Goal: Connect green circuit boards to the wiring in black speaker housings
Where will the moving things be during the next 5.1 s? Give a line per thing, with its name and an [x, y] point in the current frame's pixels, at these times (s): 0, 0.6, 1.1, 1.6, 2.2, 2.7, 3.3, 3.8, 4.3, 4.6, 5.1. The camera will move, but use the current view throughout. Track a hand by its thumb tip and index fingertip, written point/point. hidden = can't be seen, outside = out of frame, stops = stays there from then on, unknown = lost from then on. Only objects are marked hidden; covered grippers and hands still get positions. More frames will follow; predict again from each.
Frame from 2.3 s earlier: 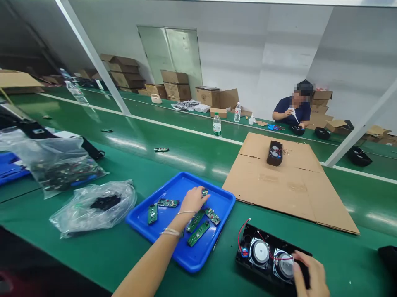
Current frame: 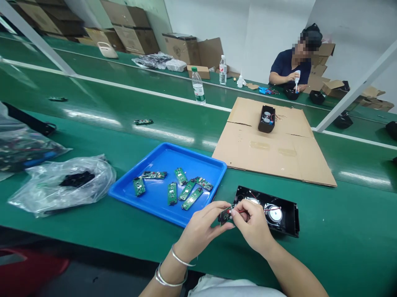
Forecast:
green circuit board: [225, 215] [228, 217] [240, 222] [255, 215] [254, 209] [254, 208] [251, 209] [250, 208] [252, 207] [253, 208] [255, 213]
left hand: [232, 225]/[230, 212] [233, 223]/[234, 210] [240, 232]/[238, 219] [254, 220]/[253, 210] [253, 212]/[253, 205] [253, 212]/[259, 207] [254, 213]/[262, 208] [252, 211]/[253, 205] [252, 210]/[254, 204] [253, 211]/[256, 205] [253, 216]/[261, 212]
right hand: [233, 211]/[236, 221] [236, 211]/[232, 217] [280, 213]/[274, 208] [273, 208]/[270, 209] [260, 209]/[257, 213] [260, 210]/[257, 217] [258, 208]/[257, 212] [263, 207]/[259, 204] [263, 213]/[255, 212] [261, 214]/[256, 214] [257, 215]/[254, 208]

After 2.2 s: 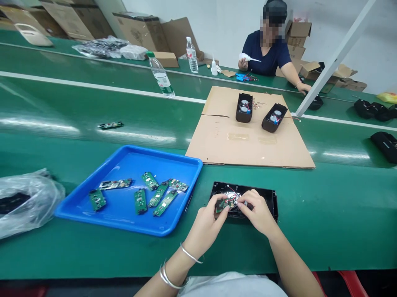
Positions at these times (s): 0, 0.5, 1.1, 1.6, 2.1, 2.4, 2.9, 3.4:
green circuit board: [225, 205] [231, 203] [229, 204] [227, 204] [227, 202] [228, 203] [232, 207] [228, 208]
left hand: [228, 207]/[229, 199] [229, 207]/[236, 201] [229, 208]/[238, 201] [227, 206]/[229, 200] [228, 205]/[231, 198] [229, 206]/[233, 199] [229, 211]/[238, 205] [230, 210]/[235, 204]
right hand: [237, 202]/[235, 206] [237, 204]/[236, 210] [234, 202]/[235, 206] [243, 199]/[239, 197] [239, 206]/[233, 205] [239, 207]/[234, 208] [236, 208]/[233, 202] [238, 223]/[240, 187]

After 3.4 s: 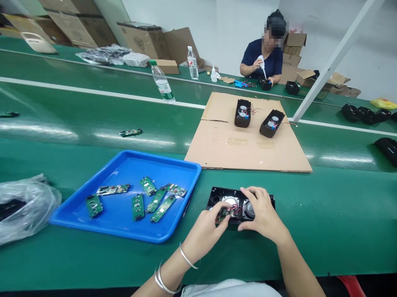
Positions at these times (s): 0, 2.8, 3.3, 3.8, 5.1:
black speaker housing: [241, 208] [335, 204] stops
green circuit board: [226, 213] [348, 191] stops
green circuit board: [130, 132] [130, 132] [149, 118] [160, 188] [174, 231]
left hand: [228, 214]/[233, 208] [152, 138]/[150, 139] [160, 130]/[158, 128] [182, 203]/[182, 192] [200, 231]/[201, 216]
right hand: [236, 228]/[238, 192] [235, 245]/[231, 250] unknown

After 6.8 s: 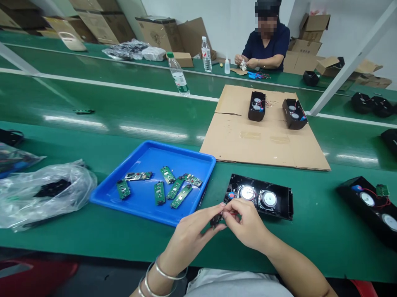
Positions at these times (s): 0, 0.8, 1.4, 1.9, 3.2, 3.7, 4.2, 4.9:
green circuit board: [216, 219] [243, 205] [251, 197] [256, 200] [254, 202] [252, 195] stops
left hand: [222, 226]/[225, 211] [245, 204]/[245, 200] [252, 199]/[256, 195] [252, 204]/[261, 201] [253, 206]/[251, 200] [253, 196]/[250, 193] [250, 196]/[252, 193] [249, 196]/[254, 193]
right hand: [225, 214]/[227, 223] [264, 201]/[260, 204] [257, 205]/[253, 209] [256, 204]/[252, 194] [260, 188]/[260, 190] [259, 197]/[260, 201] [256, 200]/[255, 206] [254, 199]/[252, 204]

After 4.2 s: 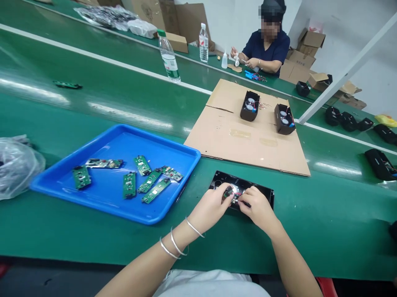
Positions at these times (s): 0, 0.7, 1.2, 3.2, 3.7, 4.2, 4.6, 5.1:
black speaker housing: [241, 193] [241, 193] [241, 193] [369, 230] [326, 213] stops
green circuit board: [231, 195] [232, 195] [229, 197] hidden hidden hidden [324, 202] [324, 202]
black speaker housing: [250, 106] [250, 106] [250, 106] [243, 153] [240, 205] stops
green circuit board: [104, 163] [104, 163] [104, 163] [104, 163] [104, 163] [113, 160] [154, 179] [205, 203]
left hand: [233, 195]/[235, 193] [231, 196]/[237, 193] [231, 199]/[237, 196] [227, 166]/[222, 160] [208, 205]/[211, 197] [100, 161]/[119, 159] [148, 181]/[157, 180] [191, 211]/[203, 200]
right hand: [239, 200]/[237, 206] [236, 199]/[234, 204] [235, 199]/[234, 203] [308, 210]/[321, 202] unknown

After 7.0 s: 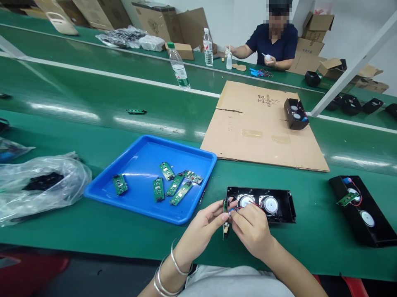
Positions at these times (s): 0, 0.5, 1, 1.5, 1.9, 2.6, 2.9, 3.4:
black speaker housing: [261, 205] [261, 205] [257, 194] stops
green circuit board: [226, 218] [226, 218] [228, 206] [241, 194] [246, 191] [248, 196] [243, 193] [242, 193]
left hand: [232, 213]/[238, 201] [230, 216]/[234, 203] [229, 201]/[228, 194] [241, 193]/[239, 185] [246, 195]/[244, 183] [248, 200]/[252, 189] [246, 196]/[250, 188] [243, 195]/[248, 186]
right hand: [233, 216]/[228, 219] [238, 231]/[237, 205] [251, 208]/[253, 189] [257, 210]/[248, 209] [258, 198]/[252, 199] [255, 197]/[250, 200] [254, 193]/[250, 192] [250, 192]/[250, 199]

